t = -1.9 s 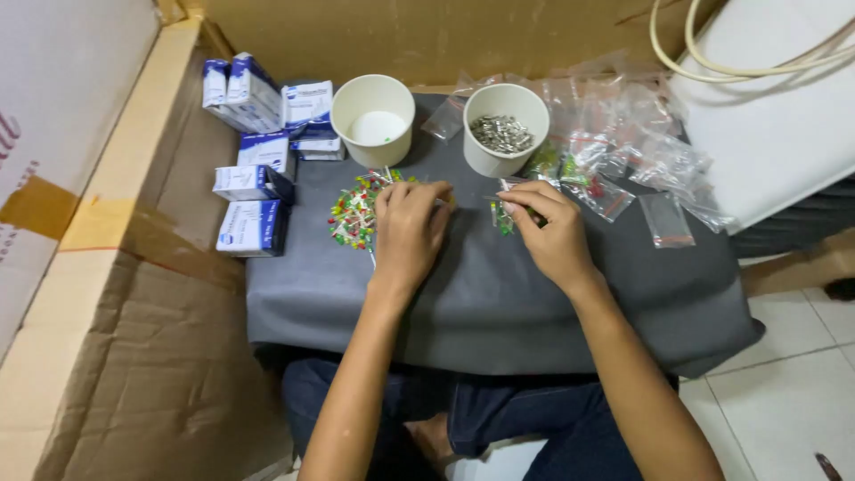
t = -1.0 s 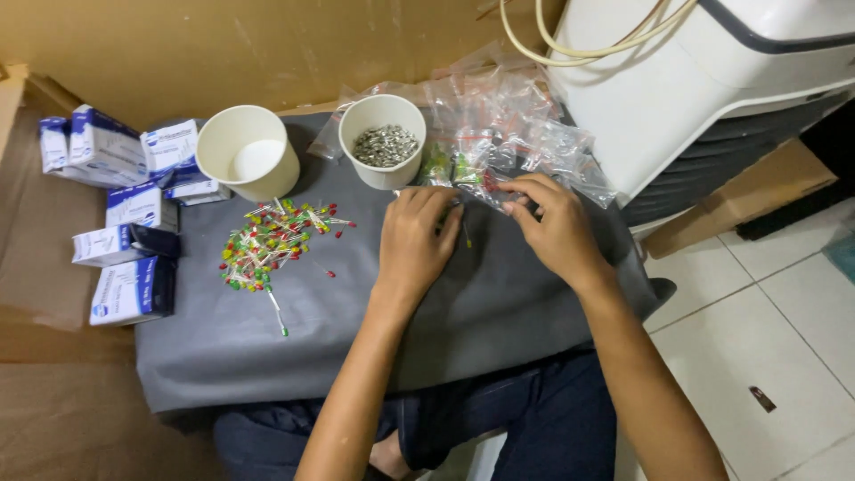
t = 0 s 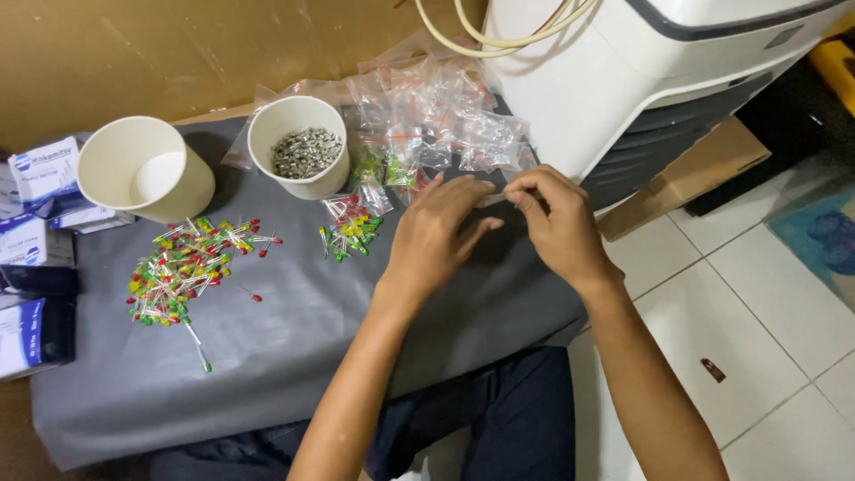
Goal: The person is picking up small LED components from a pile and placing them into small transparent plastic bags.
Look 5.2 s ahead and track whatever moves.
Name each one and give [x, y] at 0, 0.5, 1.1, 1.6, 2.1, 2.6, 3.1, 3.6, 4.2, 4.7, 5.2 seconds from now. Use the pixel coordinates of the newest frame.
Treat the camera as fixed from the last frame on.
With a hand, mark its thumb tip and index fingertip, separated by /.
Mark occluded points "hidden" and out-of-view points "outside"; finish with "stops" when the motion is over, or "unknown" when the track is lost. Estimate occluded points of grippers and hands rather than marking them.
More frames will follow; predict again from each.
small clear zip bag: [492, 199] [325, 227] [266, 246] [311, 231] [313, 222] [314, 220] [311, 224] [307, 218] [297, 215] [303, 217] [307, 217]
yellow LED: [411, 248] [413, 250] [365, 233] hidden hidden hidden hidden hidden hidden hidden hidden
yellow LED: hidden hidden hidden hidden hidden hidden hidden hidden [345, 235] [342, 227] [349, 208]
left hand: [496, 222]/[491, 193] [323, 221]/[319, 223] [269, 246]/[266, 241] [308, 229]/[300, 227] [314, 229]/[308, 223] [315, 231]/[312, 208] [314, 233]/[312, 209] [304, 227]/[304, 207] [301, 224]/[295, 201] [306, 226]/[301, 204] [311, 230]/[306, 208]
right hand: [509, 190]/[508, 191] [411, 263]/[401, 245] [361, 249]/[351, 240] [327, 228]/[327, 210] [335, 216]/[325, 216] [328, 218]/[323, 222] [331, 228]/[313, 221] [349, 214]/[326, 202] [348, 235]/[347, 229] [351, 218]/[347, 216] [357, 205]/[358, 202]

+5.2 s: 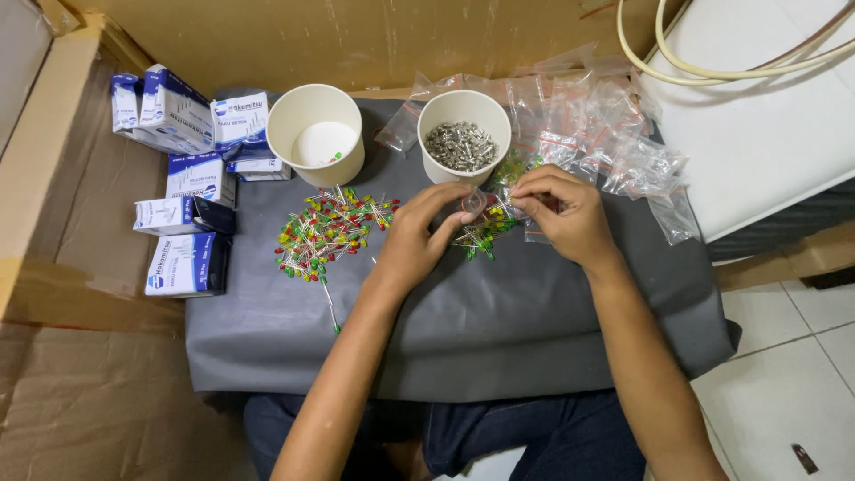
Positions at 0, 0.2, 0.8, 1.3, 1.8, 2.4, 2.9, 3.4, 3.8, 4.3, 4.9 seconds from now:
yellow LED: hidden hidden hidden hidden hidden [494, 228] [508, 203] [492, 213] [497, 205] hidden hidden
right hand: [512, 201]/[514, 198] [512, 199]/[516, 197] [508, 201]/[512, 200] [505, 206]/[506, 204] [504, 209]/[501, 202] [499, 224]/[501, 221] [512, 203]/[516, 198] [503, 211]/[500, 206] [507, 208]/[507, 192] [504, 214]/[501, 201] [494, 233]/[494, 227]

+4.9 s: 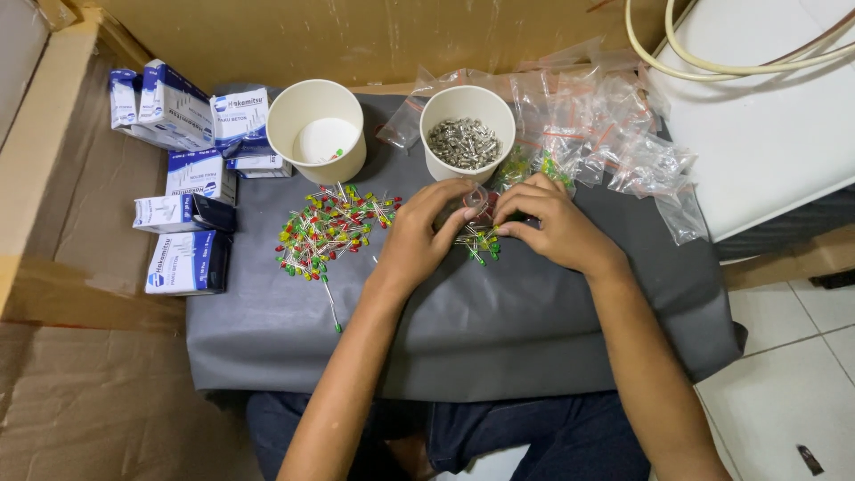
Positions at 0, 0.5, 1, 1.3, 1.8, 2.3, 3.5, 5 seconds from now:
yellow LED: [494, 231] [498, 214] [502, 205] [497, 199] hidden hidden hidden hidden
right hand: [496, 230]/[496, 224] [507, 206]/[508, 202] [508, 205]/[508, 201] [512, 202]/[512, 197] [504, 231]/[504, 223] [510, 207]/[512, 203] [482, 240]/[480, 228] [502, 207]/[502, 195]

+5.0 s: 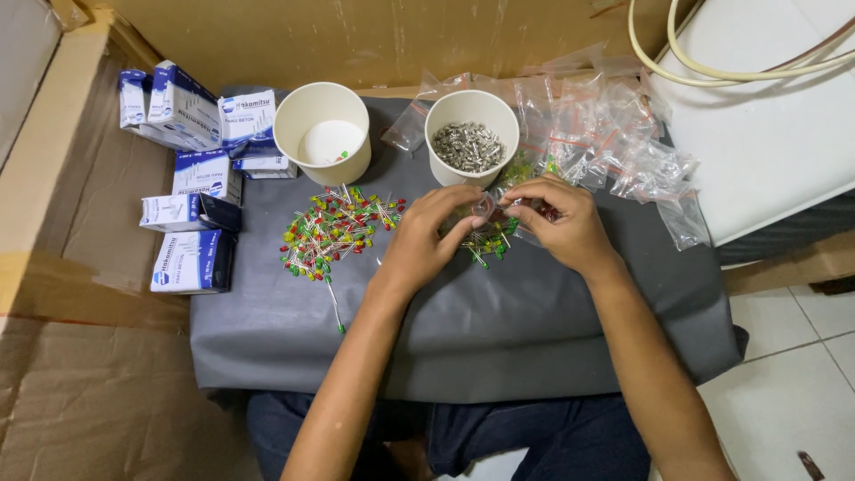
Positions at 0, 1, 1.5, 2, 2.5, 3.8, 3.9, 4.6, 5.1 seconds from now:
yellow LED: hidden [507, 200] [491, 213] hidden hidden hidden hidden hidden hidden
right hand: [508, 209]/[507, 198] [514, 205]/[515, 198] [506, 209]/[503, 201] [511, 223]/[508, 213] [517, 230]/[516, 219] [504, 222]/[503, 223] [507, 217]/[505, 220] [515, 204]/[508, 204] [512, 207]/[507, 202]

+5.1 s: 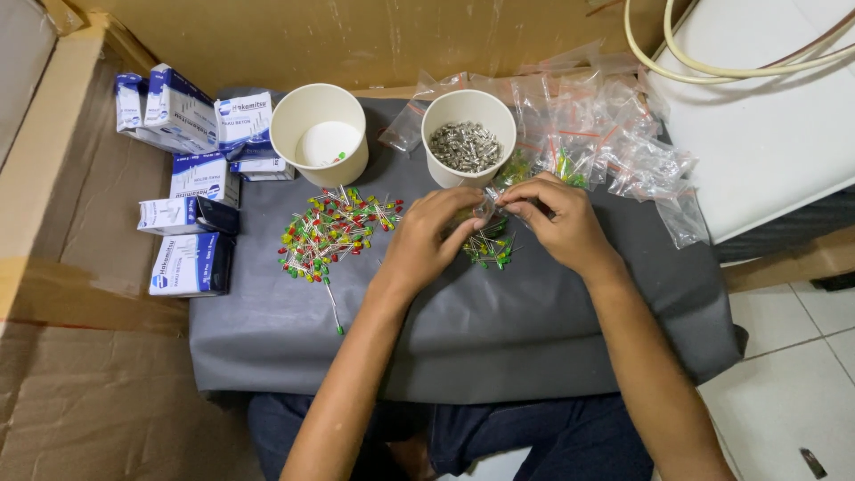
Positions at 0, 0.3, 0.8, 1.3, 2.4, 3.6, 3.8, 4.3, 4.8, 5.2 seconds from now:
right hand: [509, 204]/[505, 200] [503, 221]/[502, 215] [502, 222]/[503, 220] [516, 200]/[512, 200] [503, 214]/[504, 205] [506, 232]/[510, 229] [510, 211]/[509, 211] [520, 198]/[520, 197] [513, 204]/[505, 197] [507, 233]/[502, 225]

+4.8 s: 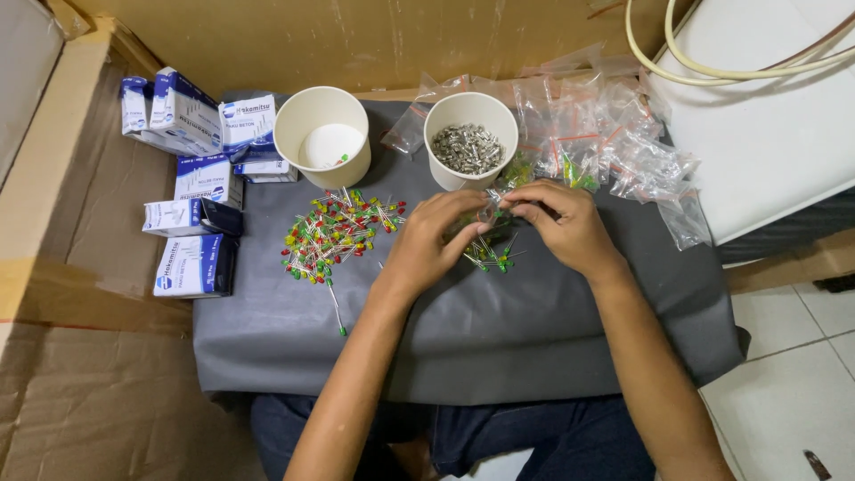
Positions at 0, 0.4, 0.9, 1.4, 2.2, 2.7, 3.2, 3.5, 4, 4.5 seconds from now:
green LED: hidden [506, 233] [500, 231] [498, 209] [497, 200] hidden hidden hidden hidden hidden
yellow LED: hidden hidden hidden hidden hidden hidden hidden hidden [499, 226] [522, 198]
left hand: [488, 225]/[490, 203] [482, 218]/[481, 195] [480, 218]/[480, 195] [487, 225]/[489, 202] [484, 222]/[486, 198] [477, 214]/[477, 190] [479, 215]/[479, 191] [479, 214]/[477, 191] [478, 215]/[476, 192] [488, 226]/[490, 202]
right hand: [515, 204]/[507, 197] [509, 233]/[504, 225] [504, 228]/[503, 225] [516, 206]/[520, 198] [513, 205]/[511, 191] [506, 280]/[501, 248] [501, 255]/[500, 232] [500, 248]/[496, 225] [505, 227]/[503, 219] [514, 208]/[524, 195]

